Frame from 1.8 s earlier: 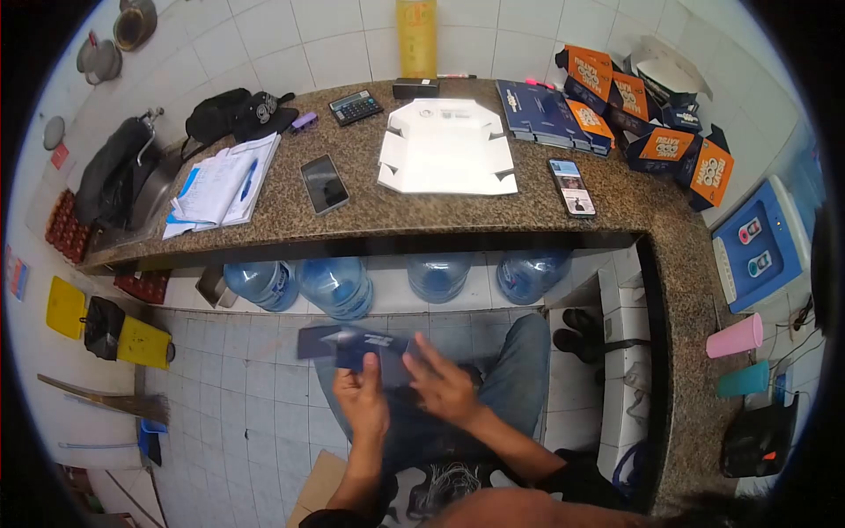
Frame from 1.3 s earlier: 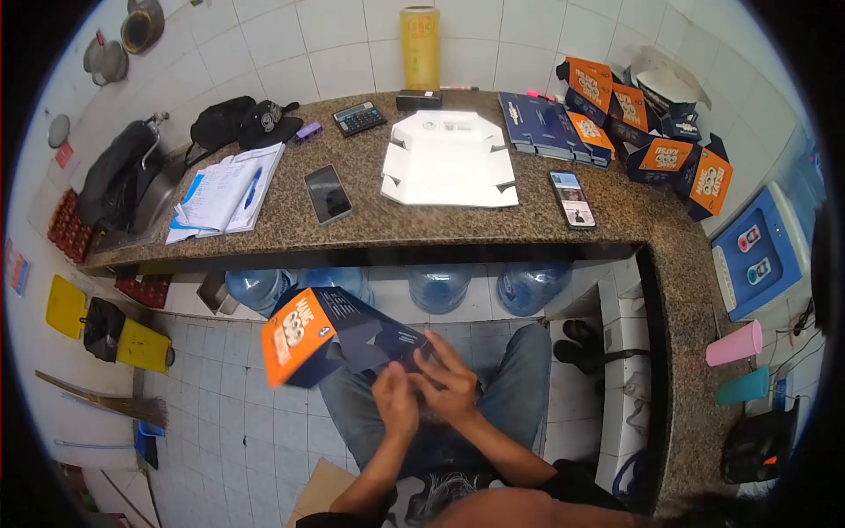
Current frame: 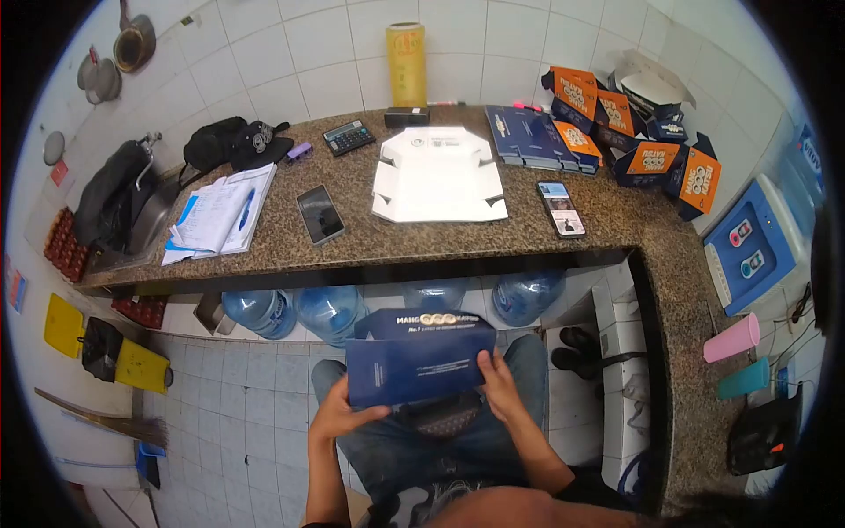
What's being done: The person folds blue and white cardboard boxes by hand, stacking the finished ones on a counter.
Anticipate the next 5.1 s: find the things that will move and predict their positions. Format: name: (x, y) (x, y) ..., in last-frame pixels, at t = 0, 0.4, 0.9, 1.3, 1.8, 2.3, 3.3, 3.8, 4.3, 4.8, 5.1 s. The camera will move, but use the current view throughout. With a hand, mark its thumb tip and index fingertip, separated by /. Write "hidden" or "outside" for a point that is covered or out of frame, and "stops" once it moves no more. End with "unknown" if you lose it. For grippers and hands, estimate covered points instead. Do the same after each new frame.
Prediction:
blue, orange and white cardboard box: (420, 359) (442, 406) (450, 426) (448, 412) (391, 353) (394, 367) (657, 89) stops
blue, orange and white cardboard box: (438, 176) (438, 176) (438, 176) (438, 176) (438, 176) (438, 176) (438, 176) (447, 162) (439, 161) (439, 163) (426, 79)
left hand: (371, 394)/(378, 372) (429, 421)/(424, 419) (449, 419)/(457, 421) (439, 409)/(447, 411) (384, 368)/(395, 364) (407, 373)/(425, 387) (455, 230)/(452, 198) (429, 170)/(432, 164) (428, 185)/(425, 185) (447, 178)/(432, 173) (386, 135)/(395, 104)
right hand: (484, 354)/(477, 342) (452, 380)/(440, 365) (467, 420)/(454, 409) (448, 394)/(440, 382) (418, 401)/(418, 384) (420, 387)/(429, 371) (473, 360)/(469, 354) (456, 392)/(453, 384) (456, 390)/(453, 382) (457, 391)/(453, 383) (467, 369)/(472, 346)

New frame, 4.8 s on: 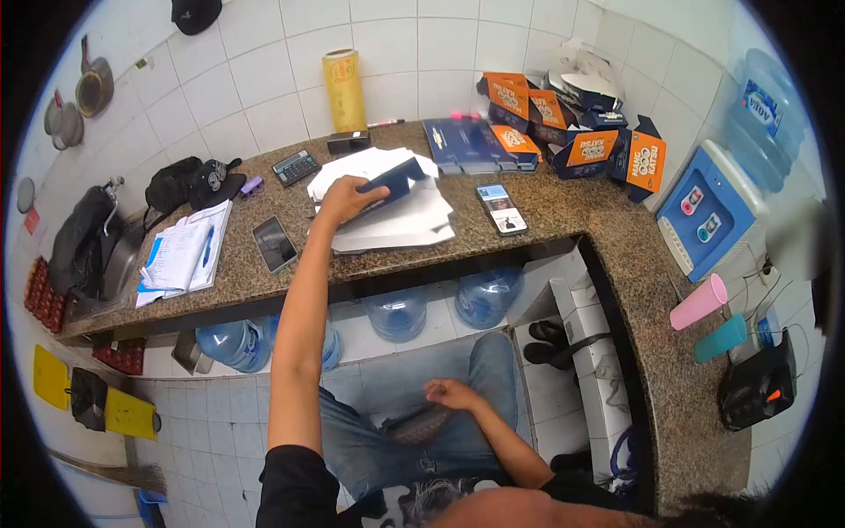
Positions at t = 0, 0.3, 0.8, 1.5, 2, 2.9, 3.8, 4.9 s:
blue, orange and white cardboard box: (376, 182) (348, 108) (370, 273) (337, 400) (319, 395) (394, 408) (381, 371) (422, 409)
left hand: (384, 196)/(371, 192) (317, 165)/(321, 136) (345, 395)/(339, 352) (332, 387)/(330, 381) (323, 384)/(335, 381) (373, 400)/(374, 382) (357, 408)/(351, 397) (399, 404)/(407, 410)
right hand: (428, 397)/(424, 390) (429, 372)/(432, 350) (408, 377)/(388, 360) (384, 420)/(371, 405) (375, 413)/(364, 384) (399, 406)/(389, 390) (431, 367)/(433, 360) (420, 385)/(414, 369)

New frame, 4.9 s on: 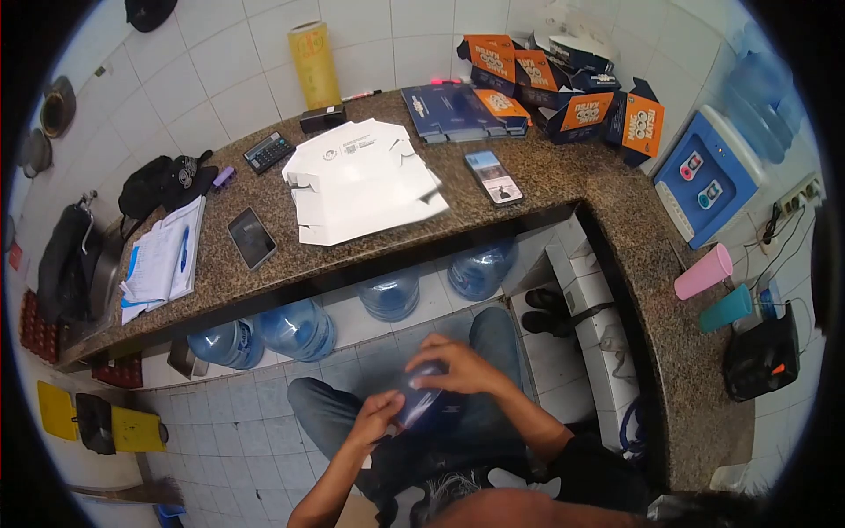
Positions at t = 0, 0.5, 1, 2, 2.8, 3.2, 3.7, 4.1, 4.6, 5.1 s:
blue, orange and white cardboard box: (425, 400) (364, 351) (345, 382) (563, 31) stops
blue, orange and white cardboard box: (360, 181) (360, 181) (360, 181) (360, 181) (437, 234) (321, 339) (296, 402) (284, 392) (395, 406) (385, 410)
left hand: (401, 398)/(410, 403) (361, 375)/(359, 364) (326, 379)/(351, 394) (394, 295)/(380, 264) (430, 327)/(433, 316) (331, 413)/(317, 393) (322, 405)/(333, 405) (335, 398)/(350, 402) (373, 405)/(375, 394) (369, 405)/(367, 387)
right hand: (422, 377)/(414, 360) (404, 408)/(402, 397) (387, 416)/(375, 397) (503, 231)/(496, 226) (445, 345)/(449, 316) (390, 400)/(371, 382) (372, 416)/(350, 402) (365, 407)/(353, 380) (395, 372)/(390, 362) (390, 387)/(388, 375)

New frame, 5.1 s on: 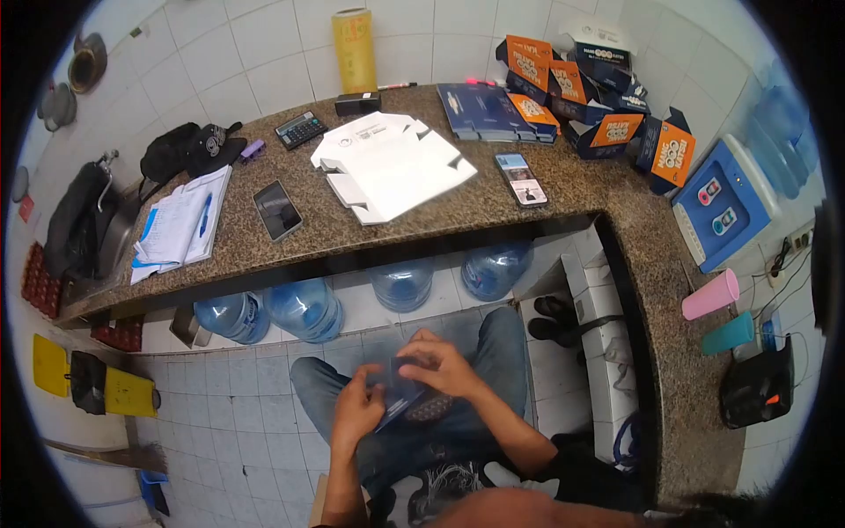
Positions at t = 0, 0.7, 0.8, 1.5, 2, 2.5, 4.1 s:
blue, orange and white cardboard box: (396, 392) (403, 397) (404, 399) (390, 345) (433, 413) (434, 400) (632, 54)
left hand: (378, 387)/(377, 369) (385, 383)/(383, 364) (389, 381)/(385, 360) (363, 390)/(359, 384) (423, 414)/(430, 419) (415, 391)/(424, 393) (375, 373)/(357, 329)
right hand: (403, 370)/(402, 357) (404, 383)/(404, 366) (405, 392)/(402, 370) (448, 335)/(448, 323) (443, 366)/(433, 348) (438, 380)/(427, 372) (677, 83)/(682, 79)

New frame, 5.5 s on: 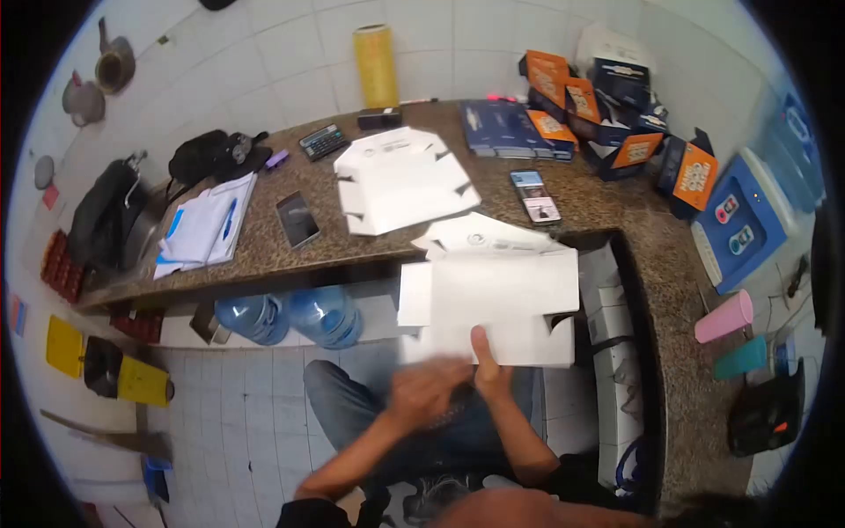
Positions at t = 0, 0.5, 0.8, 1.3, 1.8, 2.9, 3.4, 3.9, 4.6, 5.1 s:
blue, orange and white cardboard box: (488, 297) (295, 388) (335, 384) (308, 382) (329, 357) (393, 402) (395, 356) (409, 405) (434, 406) (382, 355)
left hand: (454, 380)/(459, 362) (330, 393)/(331, 386) (346, 386)/(347, 378) (342, 384)/(355, 387) (367, 379)/(376, 378) (382, 387)/(374, 358) (344, 404)/(354, 365) (410, 418)/(409, 410) (420, 399)/(433, 403) (370, 361)/(377, 357)
right hand: (469, 336)/(471, 321) (384, 432)/(373, 406) (401, 403)/(372, 386) (380, 407)/(371, 384) (392, 386)/(387, 374) (398, 415)/(393, 392) (460, 346)/(458, 329) (415, 383)/(401, 367) (431, 385)/(427, 369) (408, 400)/(407, 389)

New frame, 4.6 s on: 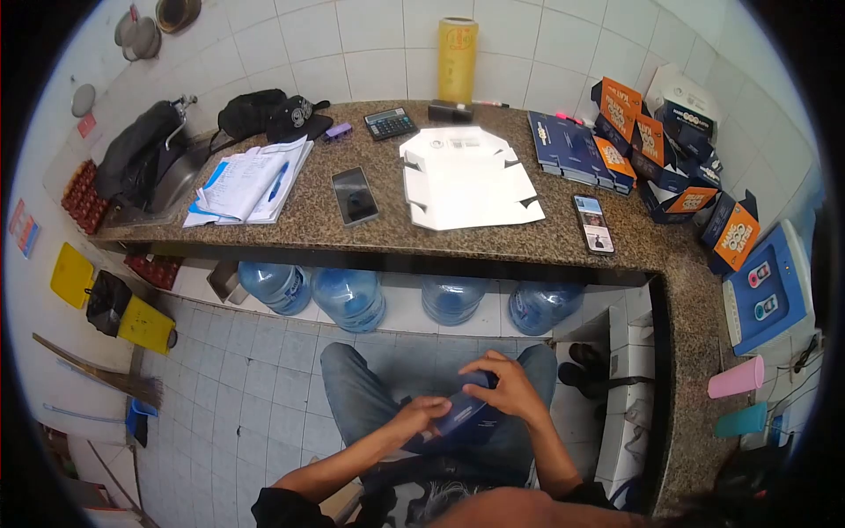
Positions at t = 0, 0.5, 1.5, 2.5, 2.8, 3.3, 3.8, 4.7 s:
blue, orange and white cardboard box: (462, 413) (425, 353) (574, 282) (735, 137) stops
blue, orange and white cardboard box: (469, 178) (469, 178) (469, 178) (481, 174) (474, 104) (415, 266) (353, 357) (441, 400)
left hand: (449, 403)/(459, 409) (413, 358)/(419, 355) (387, 386)/(374, 338) (468, 197)/(469, 196) (427, 127)/(435, 113) (407, 400)/(405, 367) (383, 378)/(389, 374) (418, 392)/(423, 381)
right hand: (467, 392)/(465, 375) (442, 404)/(444, 393) (605, 288)/(637, 296) (468, 388)/(464, 382) (484, 365)/(488, 349) (454, 375)/(449, 349) (415, 394)/(409, 376) (456, 366)/(452, 356)

